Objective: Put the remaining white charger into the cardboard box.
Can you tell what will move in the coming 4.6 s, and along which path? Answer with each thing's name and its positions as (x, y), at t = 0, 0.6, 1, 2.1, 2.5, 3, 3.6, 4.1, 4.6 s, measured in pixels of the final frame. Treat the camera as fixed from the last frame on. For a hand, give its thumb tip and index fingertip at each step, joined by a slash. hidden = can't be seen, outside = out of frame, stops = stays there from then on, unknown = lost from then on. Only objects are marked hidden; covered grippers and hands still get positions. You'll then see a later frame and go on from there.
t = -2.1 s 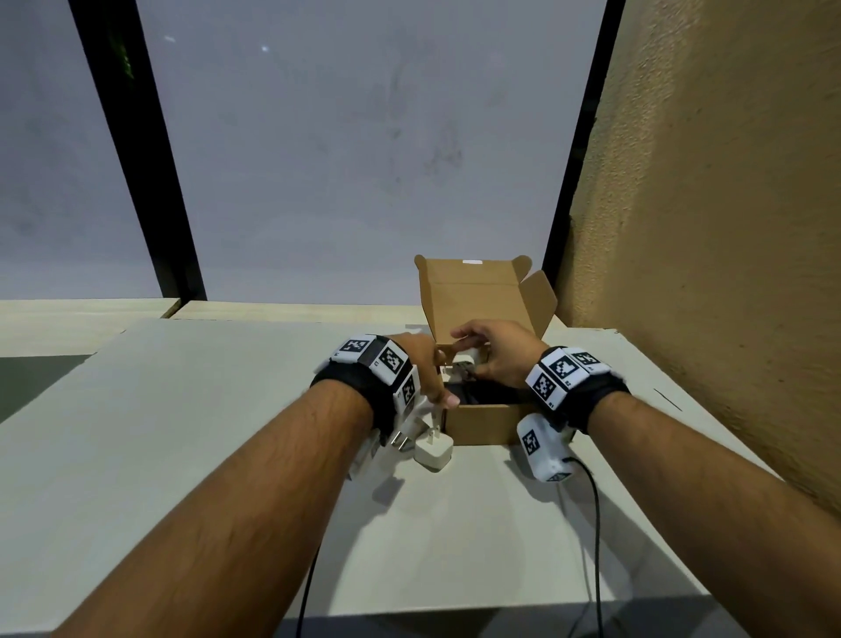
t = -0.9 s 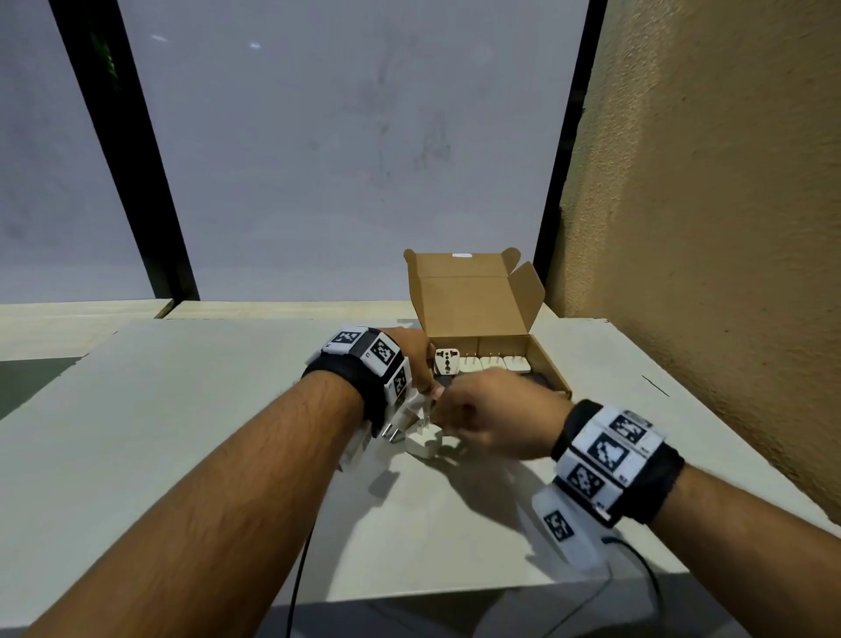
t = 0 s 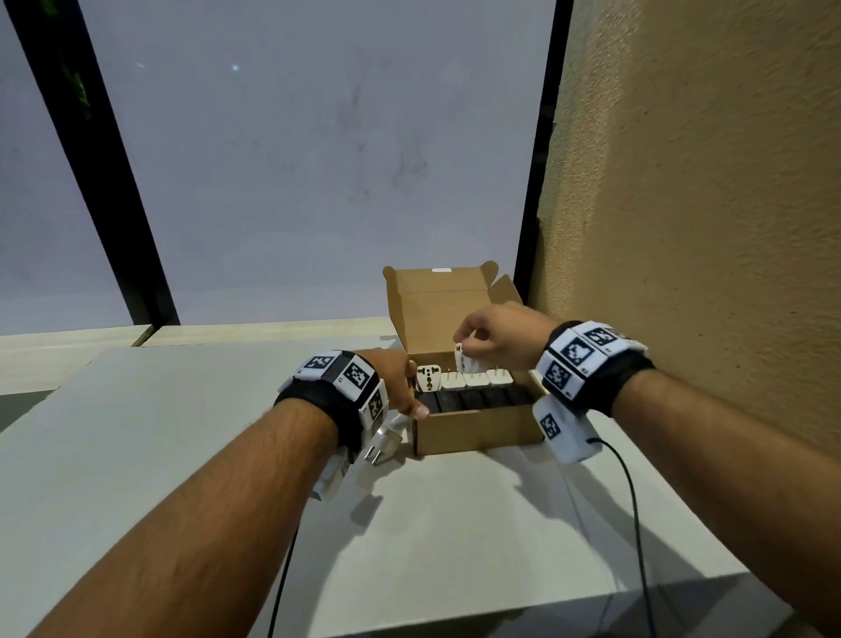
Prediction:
white plug adapter: (465, 358) (454, 374) stops
white plug adapter: (382, 446) (382, 446) (382, 446) (382, 446) (382, 446) (382, 446) (415, 490) (494, 364) (491, 365)
left hand: (432, 408)/(419, 379) (431, 409)/(416, 379) (430, 411)/(416, 377) (429, 409)/(412, 359) (427, 411)/(411, 363) (430, 411)/(413, 358) stops
right hand: (459, 345)/(456, 343) (460, 359)/(449, 356) (463, 365)/(450, 358) (471, 372)/(469, 370) (480, 383)/(467, 379) (406, 500)/(364, 452) (422, 487)/(388, 462) (492, 388)/(470, 358) (496, 385)/(483, 354)

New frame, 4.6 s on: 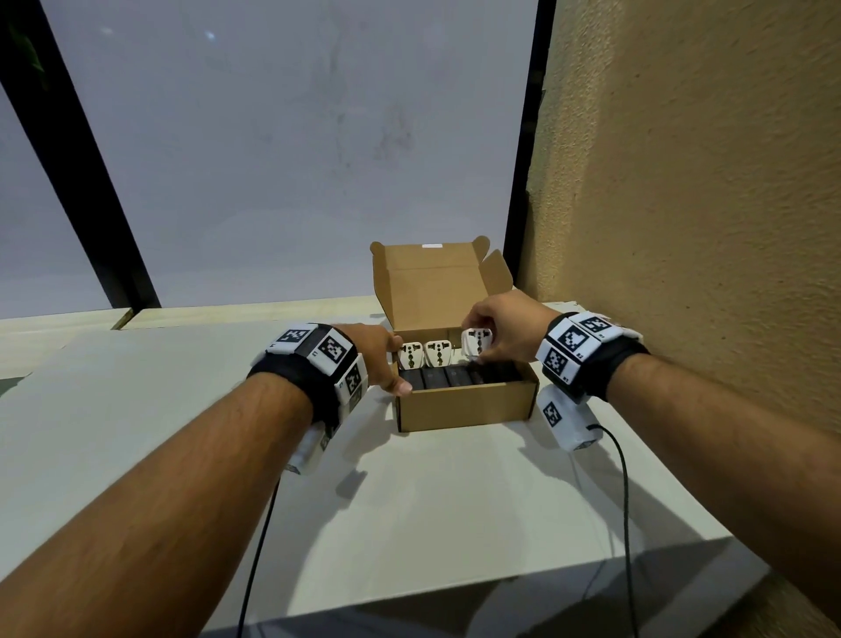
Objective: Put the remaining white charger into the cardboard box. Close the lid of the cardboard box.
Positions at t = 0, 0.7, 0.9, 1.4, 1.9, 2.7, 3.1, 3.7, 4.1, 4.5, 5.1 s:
cardboard box with hinged lid: (452, 349) (452, 349) (452, 349) (452, 349) (458, 331) (469, 352) (470, 376) (474, 388) (469, 395) stops
left hand: (413, 387)/(400, 337) (415, 386)/(399, 337) (415, 390)/(397, 338) (339, 279)/(358, 266) (374, 296)/(376, 274) (383, 342)/(399, 309) (404, 320)/(415, 325) (424, 382)/(416, 384) (424, 395)/(418, 393) (426, 405)/(417, 400) (427, 407)/(392, 374)
right hand: (480, 361)/(467, 330) (471, 349)/(455, 330) (480, 320)/(463, 309) (512, 285)/(525, 257) (512, 287)/(513, 279) (532, 351)/(512, 303) (552, 327)/(519, 329) (507, 360)/(517, 364) (506, 371)/(513, 374) (506, 371)/(513, 374) (512, 387)/(521, 379)

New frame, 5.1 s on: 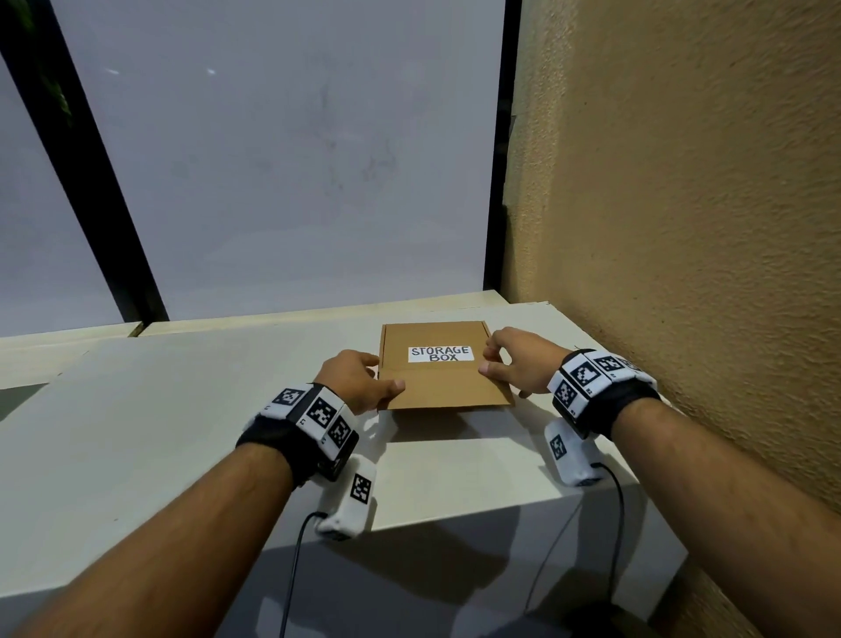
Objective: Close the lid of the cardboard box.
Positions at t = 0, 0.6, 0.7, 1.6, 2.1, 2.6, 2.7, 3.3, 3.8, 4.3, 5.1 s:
left hand: (406, 383)/(377, 360) (405, 387)/(386, 397) (406, 386)/(389, 402) (403, 402)/(389, 359) (395, 372)/(389, 370) (406, 383)/(396, 364) (406, 386)/(395, 363) (401, 407)/(394, 361) (398, 417)/(394, 368) (397, 423)/(384, 367) (409, 415)/(379, 382)
right hand: (479, 365)/(487, 360) (487, 360)/(489, 355) (491, 359)/(490, 354) (484, 394)/(482, 351) (485, 382)/(481, 351) (491, 372)/(499, 352) (491, 372)/(498, 352) (495, 384)/(499, 358) (480, 374)/(486, 348) (487, 384)/(485, 349) (482, 385)/(485, 350)

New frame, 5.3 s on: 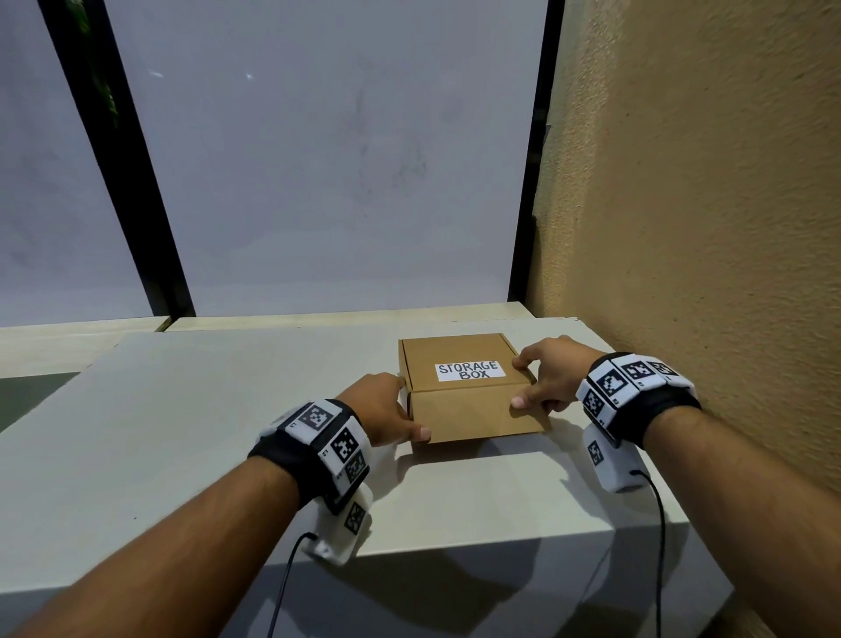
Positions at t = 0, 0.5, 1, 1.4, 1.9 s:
left hand: (431, 432)/(406, 386) (414, 412)/(393, 409) (417, 421)/(394, 415) (412, 428)/(416, 366) (419, 430)/(413, 386)
right hand: (510, 407)/(514, 367) (499, 402)/(520, 382) (500, 400)/(521, 387) (514, 420)/(514, 371) (512, 425)/(505, 377)

